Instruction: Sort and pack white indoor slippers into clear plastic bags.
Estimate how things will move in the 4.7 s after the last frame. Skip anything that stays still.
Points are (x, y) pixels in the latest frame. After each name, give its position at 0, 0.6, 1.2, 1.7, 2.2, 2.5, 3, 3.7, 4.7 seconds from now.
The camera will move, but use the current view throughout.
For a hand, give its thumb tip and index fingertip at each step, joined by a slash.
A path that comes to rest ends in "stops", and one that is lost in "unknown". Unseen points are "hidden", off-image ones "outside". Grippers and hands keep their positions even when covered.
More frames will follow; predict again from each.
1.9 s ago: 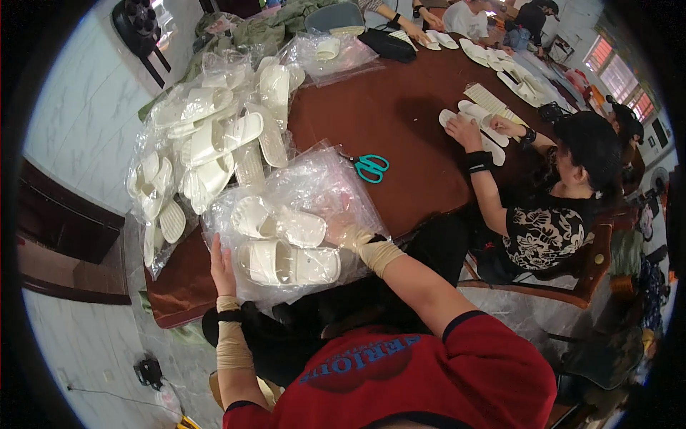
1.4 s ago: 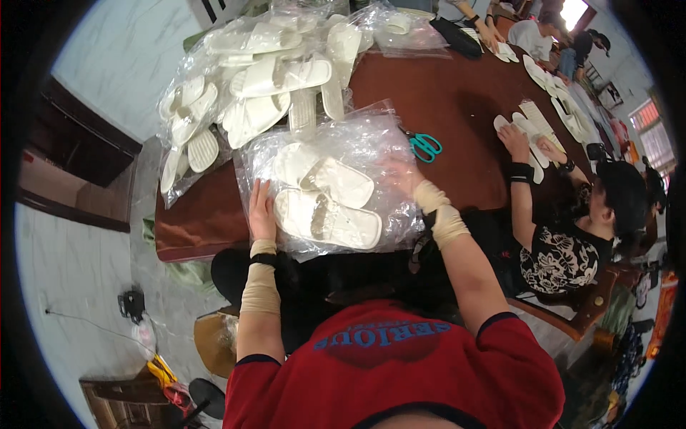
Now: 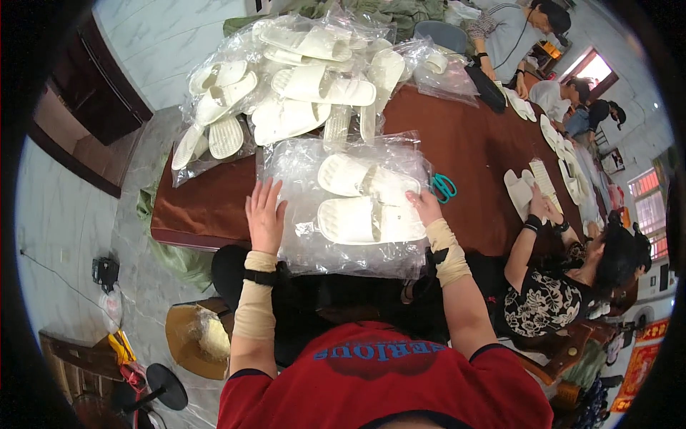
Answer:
white slipper: (371, 221) (455, 186) (391, 216) (465, 156) stops
white slipper: (370, 179) (473, 140) (393, 174) (477, 124) (489, 154) stops
white slipper: (324, 86) (324, 86) (324, 86) (324, 86) (323, 84) (369, 68) (357, 186) (328, 219) (394, 197)
white slipper: hidden hidden hidden hidden hidden hidden hidden (333, 180) (377, 165)
clear plastic bag: (316, 88) (316, 88) (316, 88) (316, 88) (315, 82) (342, 65) (316, 178) (309, 202) (323, 196)
left hand: (280, 203)/(279, 184) (302, 190)/(293, 167) unknown
right hand: (406, 194)/(410, 196) (504, 177)/(510, 187) (425, 186)/(433, 185) (476, 122)/(483, 119) (358, 86)/(357, 88) (423, 91)/(413, 87) (420, 194)/(411, 185) (376, 224)/(389, 209) (439, 186)/(433, 177)

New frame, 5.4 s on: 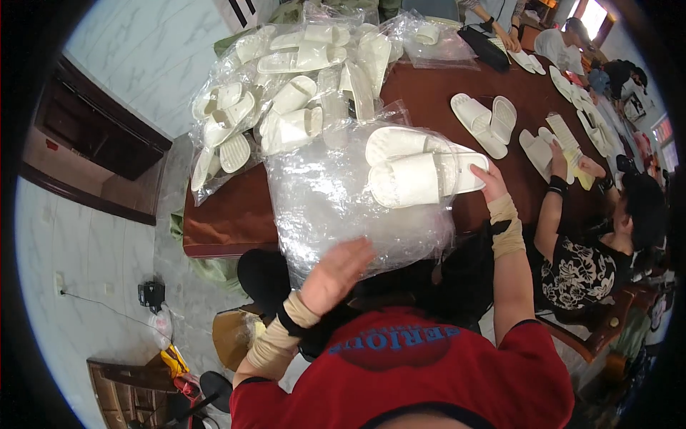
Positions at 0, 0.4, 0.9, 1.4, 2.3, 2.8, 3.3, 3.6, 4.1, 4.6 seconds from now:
white slipper: (427, 178) (432, 181) (428, 192) (423, 190) (386, 159) (388, 192) (439, 124) (466, 79) (394, 72) (394, 72)
white slipper: (416, 146) (420, 150) (413, 159) (407, 159) (348, 102) (374, 159) (427, 93) (428, 90) (428, 83) (428, 83)
clear plastic bag: (359, 198) (363, 202) (371, 187) (371, 195) (360, 195) (354, 196) stops
left hand: (359, 271)/(374, 252) (258, 212)/(260, 205) (278, 167)/(282, 168) (310, 205)/(310, 181) unknown
right hand: (472, 166)/(468, 155) (474, 168)/(470, 157) (473, 173)/(469, 159) (463, 174)/(459, 160) (457, 153)/(454, 138) (437, 184)/(445, 176) (498, 127)/(500, 122) (512, 109)/(509, 111) (357, 106)/(362, 95) (359, 77)/(358, 77)

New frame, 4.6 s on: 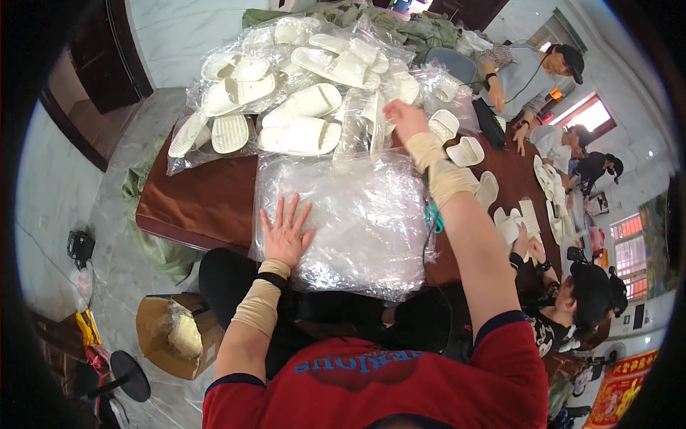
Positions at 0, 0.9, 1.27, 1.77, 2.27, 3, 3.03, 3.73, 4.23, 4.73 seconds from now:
clear plastic bag: (364, 127) (444, 66) (466, 103) (364, 262) (342, 240) (289, 244) (290, 243) (356, 235) (467, 226) (352, 234)
left hand: (313, 232)/(311, 205) (317, 229)/(315, 203) (316, 229)/(313, 203) (304, 225)/(302, 202) (294, 222)/(289, 185) (289, 209)/(289, 174) (294, 219)/(295, 187) (344, 231)/(351, 211) (331, 249)/(339, 230) (341, 247)/(344, 223)
right hand: (393, 112)/(390, 112) (516, 45)/(513, 43) (575, 130)/(569, 131) (471, 232)/(471, 232) (454, 224)/(454, 225) (386, 232)/(385, 231) (391, 229)/(389, 228) (493, 210)/(490, 205) (581, 231)/(580, 218) (302, 309)/(294, 301)

